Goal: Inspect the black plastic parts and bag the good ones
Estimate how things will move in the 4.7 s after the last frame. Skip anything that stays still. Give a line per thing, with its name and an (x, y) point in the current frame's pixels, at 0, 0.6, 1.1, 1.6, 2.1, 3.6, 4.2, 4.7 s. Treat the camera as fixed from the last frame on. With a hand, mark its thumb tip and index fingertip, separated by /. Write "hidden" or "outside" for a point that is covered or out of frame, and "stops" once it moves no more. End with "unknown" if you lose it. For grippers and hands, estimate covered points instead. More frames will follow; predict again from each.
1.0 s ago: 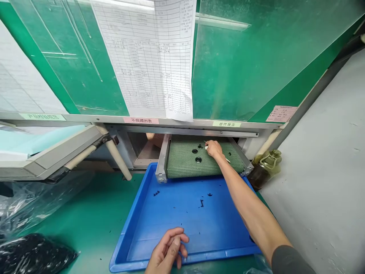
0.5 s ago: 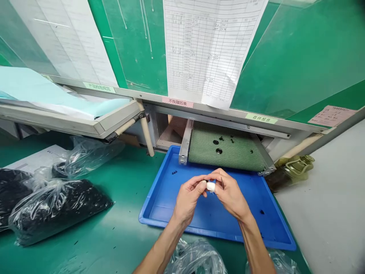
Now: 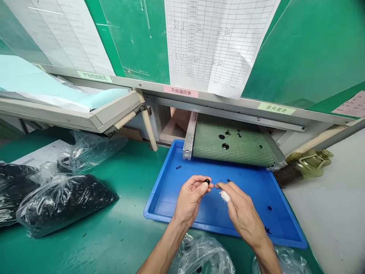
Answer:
slim white-handled trimming knife: (224, 190) (244, 210) (223, 203) (227, 203) (235, 231) (252, 148) (253, 179) (255, 233)
small black plastic part: (207, 183) (209, 189) (209, 195) (214, 191) (214, 203) hidden hidden hidden
small black plastic part: hidden hidden hidden hidden hidden (232, 135) (214, 196) (216, 204)
left hand: (209, 184)/(205, 180) (213, 195)/(210, 186) (212, 195)/(212, 194) (217, 195)/(216, 190) (220, 207)/(223, 208) (209, 193)/(210, 193) (214, 191)/(217, 193) (218, 209)/(216, 199)
right hand: (227, 197)/(214, 186) (221, 197)/(209, 192) (216, 198)/(215, 211) (218, 194)/(220, 209) (222, 206)/(221, 219) (235, 138)/(229, 137) (221, 196)/(209, 196) (236, 216)/(222, 208)

